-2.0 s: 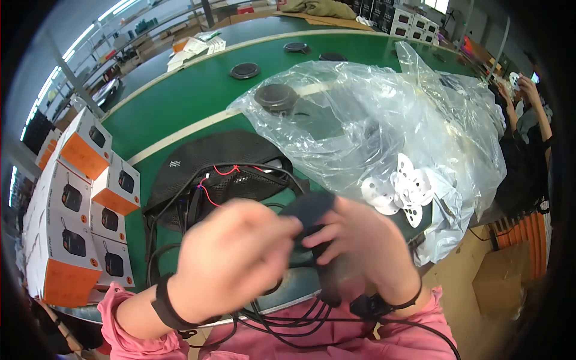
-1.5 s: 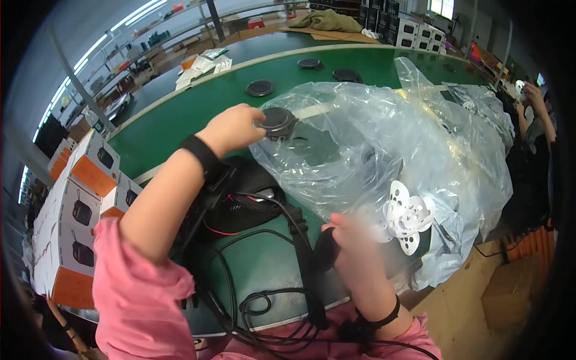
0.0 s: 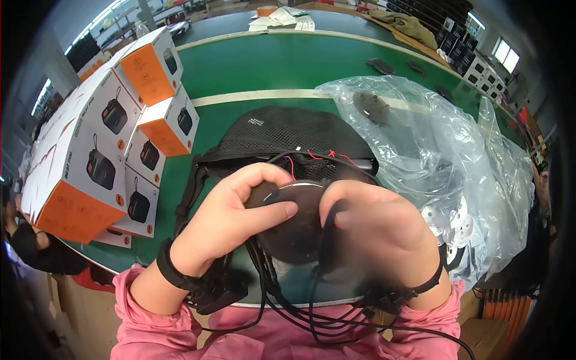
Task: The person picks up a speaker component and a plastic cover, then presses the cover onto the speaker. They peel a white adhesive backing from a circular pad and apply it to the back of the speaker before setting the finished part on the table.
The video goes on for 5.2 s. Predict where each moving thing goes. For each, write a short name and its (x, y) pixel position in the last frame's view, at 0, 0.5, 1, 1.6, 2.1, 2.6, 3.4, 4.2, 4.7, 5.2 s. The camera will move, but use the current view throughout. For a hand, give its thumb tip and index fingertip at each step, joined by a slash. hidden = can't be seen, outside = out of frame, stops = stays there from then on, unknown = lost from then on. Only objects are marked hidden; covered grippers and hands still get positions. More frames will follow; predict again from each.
black circular adhesive pad: (331, 236) (357, 227) (315, 253) (303, 250) (304, 249) (304, 247) hidden (311, 210) (365, 142) (317, 60)
round smoky plastic speaker cover: (295, 220) (298, 214) (293, 203) (282, 227) (291, 233) (293, 235) (302, 222) (310, 207) (366, 145) (316, 62)
left hand: (288, 213)/(292, 184) (288, 218)/(285, 186) (270, 207)/(283, 187) (281, 260)/(288, 215) (288, 251)/(295, 221) (290, 250)/(292, 226) (296, 227)/(296, 212) (268, 199)/(294, 174) (279, 206)/(295, 189) (284, 218)/(298, 201)
right hand: (345, 220)/(328, 227) (354, 225)/(340, 194) (339, 232)/(332, 212) (328, 254)/(329, 237) (327, 251)/(329, 232) (327, 248)/(328, 231) (323, 229)/(330, 217) (322, 221)/(320, 178) (401, 143)/(381, 131) (318, 60)/(320, 61)

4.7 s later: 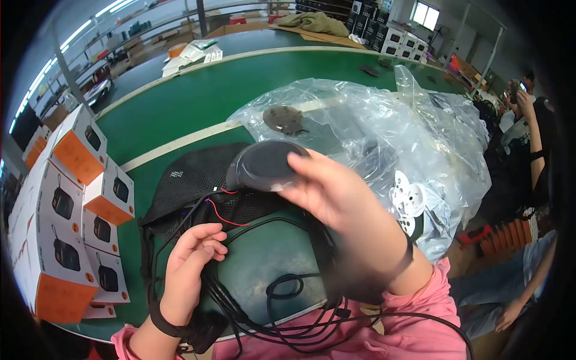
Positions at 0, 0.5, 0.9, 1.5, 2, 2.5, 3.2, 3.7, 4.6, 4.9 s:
black circular adhesive pad: (271, 162) (220, 93) (273, 65) stops
round smoky plastic speaker cover: (271, 166) (220, 95) (273, 66) stops
round smoky plastic speaker cover: (284, 120) (284, 120) (284, 120) (284, 120) (284, 120) (284, 120) (283, 116) (282, 113) (235, 240) (236, 236)
round plastic speaker cover with black pad: hidden hidden hidden hidden (391, 124) (396, 115) (213, 112) (216, 90) stops
left hand: (208, 248)/(219, 228) (215, 256)/(224, 238) (222, 264)/(233, 245) (230, 258)/(240, 247) (233, 257)/(243, 248) (238, 259)/(248, 249) (229, 264)/(237, 252) (235, 271)/(245, 256) (215, 249)/(224, 231) (217, 244)/(224, 226)
right hand: (294, 156)/(276, 150) (220, 93)/(222, 93) (299, 161)/(289, 138) (385, 155)/(393, 148) (412, 122)/(419, 120) (441, 121)/(438, 116) (214, 103)/(214, 100) (294, 118)/(292, 112) (437, 189)/(433, 166) (466, 157)/(465, 143)

